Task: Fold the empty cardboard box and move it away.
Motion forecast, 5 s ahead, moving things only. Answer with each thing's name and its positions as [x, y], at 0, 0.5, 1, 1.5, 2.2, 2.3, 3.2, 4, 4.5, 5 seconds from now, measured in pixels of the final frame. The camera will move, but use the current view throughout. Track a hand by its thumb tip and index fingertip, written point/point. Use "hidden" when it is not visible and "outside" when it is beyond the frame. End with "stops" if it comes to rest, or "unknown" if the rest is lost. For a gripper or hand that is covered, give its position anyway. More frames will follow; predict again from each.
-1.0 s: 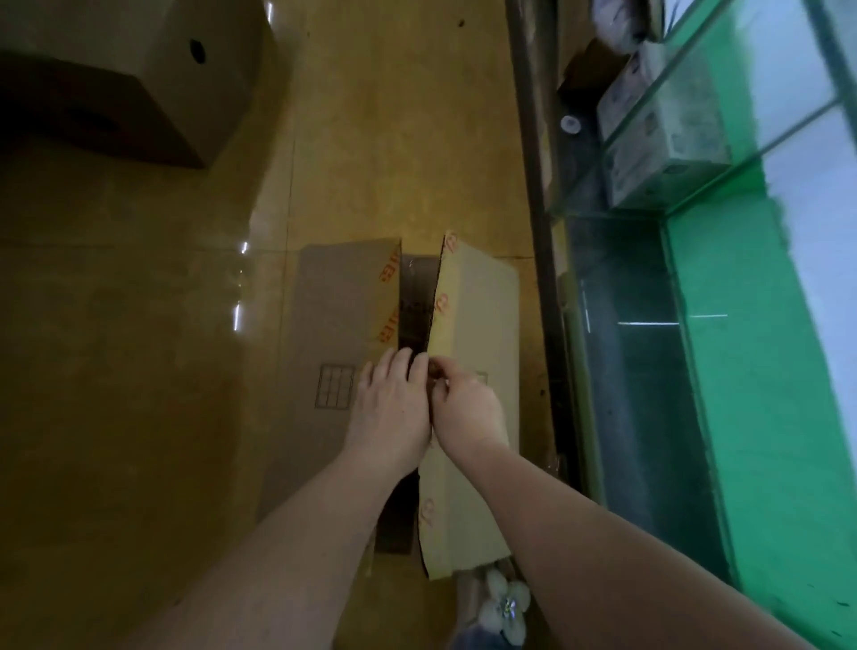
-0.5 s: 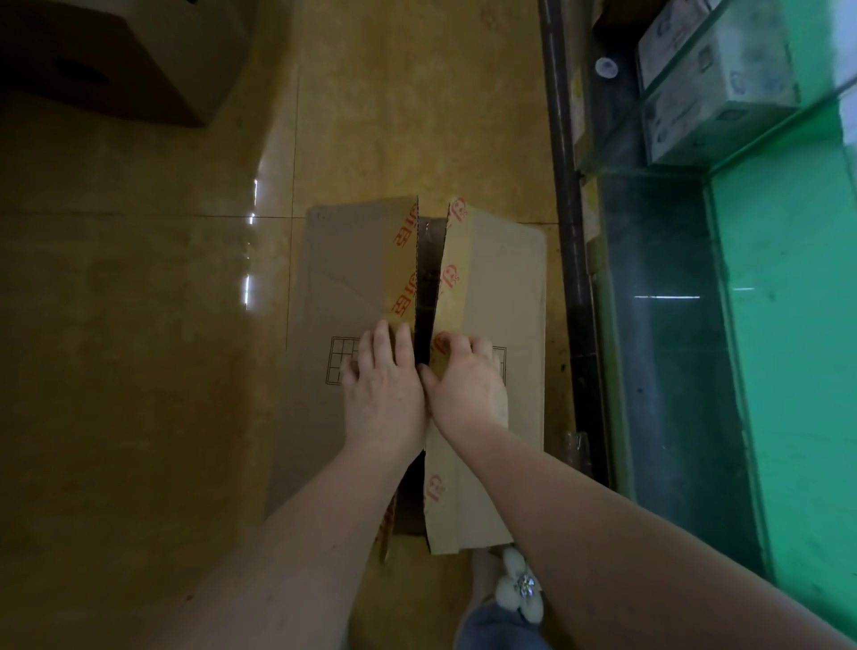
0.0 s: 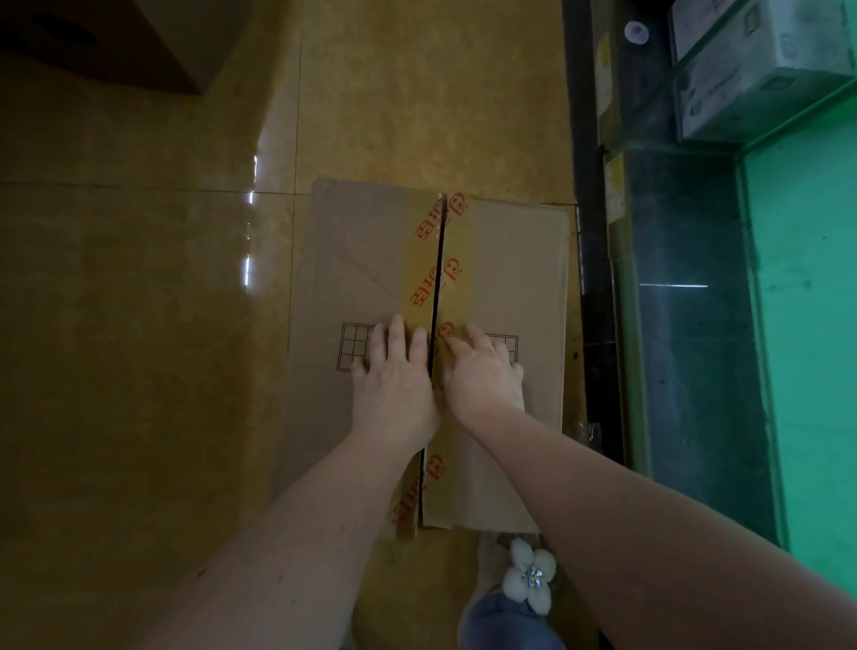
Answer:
brown cardboard box with yellow tape: [428, 355] [430, 353] [431, 352] [430, 352] [428, 351] [429, 351] [295, 335] hidden hidden hidden
left hand: [435, 374]/[418, 315] [404, 350]/[412, 308] [403, 344]/[365, 298] [407, 332]/[347, 285] [424, 325]/[320, 269] [424, 325]/[321, 270] [269, 282]/[68, 214] unknown
right hand: [450, 362]/[445, 323] [472, 324]/[473, 304] [472, 336]/[520, 298] [482, 327]/[530, 295] [453, 324]/[555, 296] [451, 324]/[555, 297] [323, 268]/[477, 196] unknown

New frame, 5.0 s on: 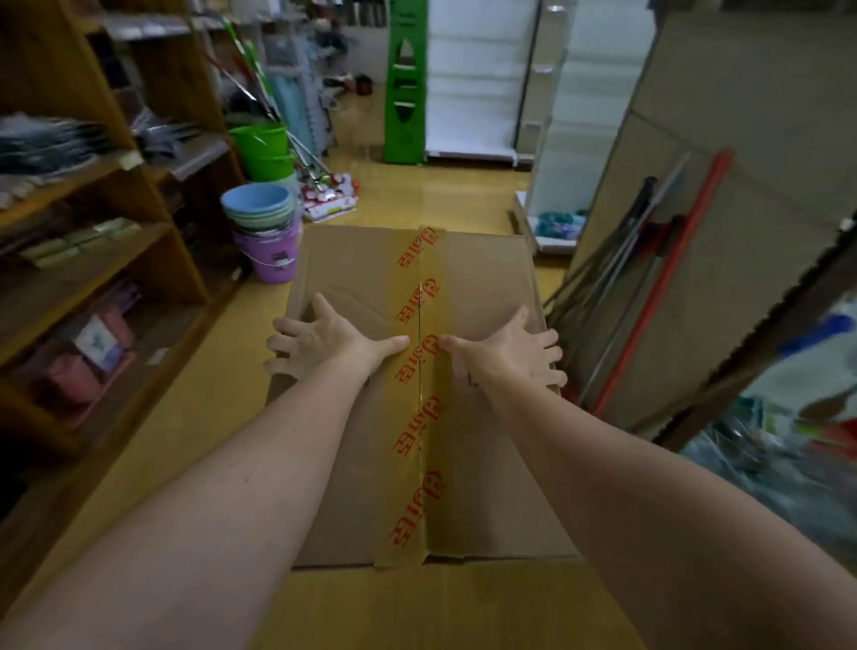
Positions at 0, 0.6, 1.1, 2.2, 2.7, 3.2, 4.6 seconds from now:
brown cardboard box with yellow tape: [419, 382] [250, 345] [96, 334] [152, 260] [194, 279] [213, 297] [215, 310]
left hand: [407, 340]/[311, 295] [227, 307]/[112, 287] [75, 294]/outside [152, 249]/[119, 230] [194, 271]/[169, 259] [210, 293]/[188, 283] [213, 305]/[194, 297]
right hand: [437, 334]/[527, 305] [251, 298]/[331, 268] [103, 291]/[192, 270] [167, 252]/[215, 253] [207, 273]/[242, 273] [224, 292]/[254, 288] [226, 306]/[255, 299]

